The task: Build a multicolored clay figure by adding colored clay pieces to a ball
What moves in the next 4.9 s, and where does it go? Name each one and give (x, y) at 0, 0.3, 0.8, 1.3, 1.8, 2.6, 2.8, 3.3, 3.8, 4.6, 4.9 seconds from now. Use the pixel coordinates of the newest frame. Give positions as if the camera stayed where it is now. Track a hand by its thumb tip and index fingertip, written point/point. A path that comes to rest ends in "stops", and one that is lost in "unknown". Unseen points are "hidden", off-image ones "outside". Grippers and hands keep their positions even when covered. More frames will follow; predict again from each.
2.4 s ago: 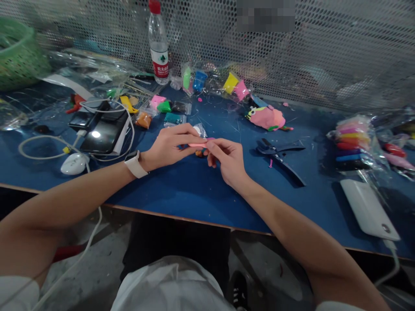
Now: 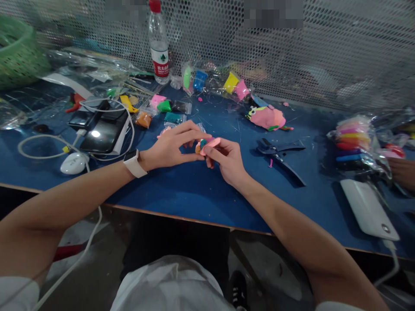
small salmon-pink clay piece: (210, 146) (205, 155) (204, 154) (203, 153) (202, 158) (201, 157) (201, 156) (203, 152) (206, 148) (211, 142) (208, 141)
left hand: (205, 158)/(213, 139) (205, 170)/(218, 148) (205, 164)/(216, 143) (204, 160)/(217, 143) (192, 138)/(212, 132) (193, 136)/(208, 134) (193, 136)/(209, 134) (196, 142)/(213, 134) (199, 144)/(216, 143) (205, 144)/(207, 139) (206, 144)/(205, 138)
right hand: (202, 147)/(203, 153) (192, 161)/(201, 164) (202, 146)/(200, 160) (202, 143)/(200, 158) (195, 149)/(202, 163) (191, 152)/(202, 164) (191, 152)/(201, 161) (196, 149)/(199, 152) (198, 147)/(204, 152) (207, 139)/(205, 140) (207, 139)/(206, 139)

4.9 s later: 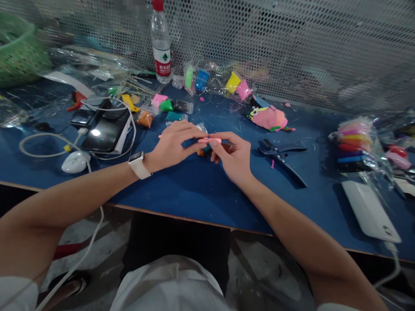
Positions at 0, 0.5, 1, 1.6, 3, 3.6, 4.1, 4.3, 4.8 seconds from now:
left hand: (208, 144)/(208, 138) (208, 142)/(207, 140) (205, 139)/(202, 137) (203, 140)/(200, 140) (205, 137)/(199, 135) (212, 147)/(206, 141) (214, 142)/(208, 141) (213, 138)/(208, 141) (212, 145)/(208, 133)
right hand: (209, 139)/(208, 139) (212, 138)/(211, 137) (215, 132)/(213, 132) (219, 130)/(217, 130) (221, 130)/(220, 131) (211, 140)/(208, 141) (206, 145)/(206, 140) (206, 145)/(206, 138) (210, 140)/(208, 138)

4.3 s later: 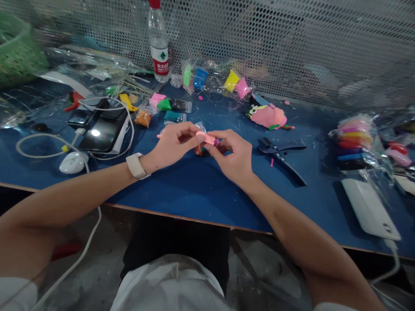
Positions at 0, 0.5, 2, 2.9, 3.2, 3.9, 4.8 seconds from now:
left hand: (211, 137)/(206, 140) (210, 144)/(206, 132) (209, 137)/(205, 140) (203, 134)/(205, 136) (207, 140)/(206, 138) (210, 141)/(205, 143) (210, 142)/(204, 145)
right hand: (204, 144)/(204, 137) (207, 139)/(206, 137) (210, 138)/(208, 137) (209, 137)/(206, 138) (205, 140)/(205, 141) (204, 139)/(205, 142) (202, 144)/(203, 150)

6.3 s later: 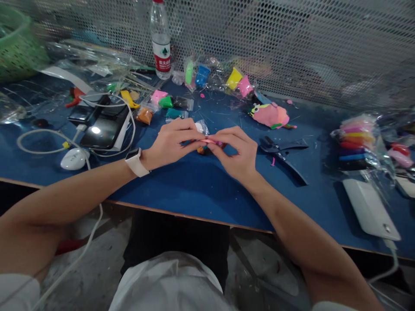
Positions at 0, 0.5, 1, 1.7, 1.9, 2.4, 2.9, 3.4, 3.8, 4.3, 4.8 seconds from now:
left hand: (207, 144)/(205, 143) (211, 140)/(205, 142) (212, 137)/(204, 143) (213, 139)/(205, 146) (213, 140)/(203, 149) (216, 142)/(203, 151) (211, 143)/(207, 129) (208, 139)/(206, 138) (206, 140)/(210, 138) (208, 146)/(207, 138) (204, 142)/(211, 136)
right hand: (208, 142)/(205, 140) (208, 138)/(208, 137) (206, 140)/(207, 135) (207, 140)/(211, 135) (207, 139)/(213, 138) (203, 147)/(200, 134) (211, 139)/(203, 129) (204, 144)/(206, 136) (211, 136)/(207, 135) (204, 145)/(207, 142) (206, 141)/(212, 137)

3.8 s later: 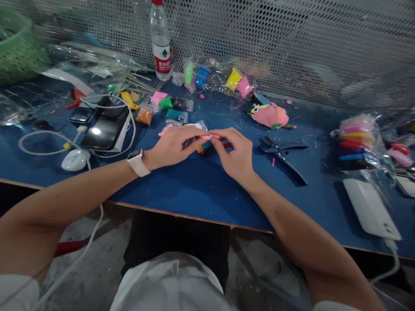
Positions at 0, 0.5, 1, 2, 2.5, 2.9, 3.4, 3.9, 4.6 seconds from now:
left hand: (206, 141)/(210, 138) (208, 147)/(207, 138) (204, 142)/(210, 136) (206, 145)/(209, 140) (209, 141)/(203, 141) (208, 143)/(206, 129) (208, 146)/(206, 143) (207, 142)/(212, 136) (208, 143)/(207, 140)
right hand: (211, 137)/(207, 135) (204, 145)/(207, 142) (206, 141)/(211, 138) (207, 140)/(207, 140) (205, 143)/(203, 139) (207, 140)/(203, 141) (209, 140)/(205, 147) (208, 140)/(206, 143) (206, 142)/(211, 142)

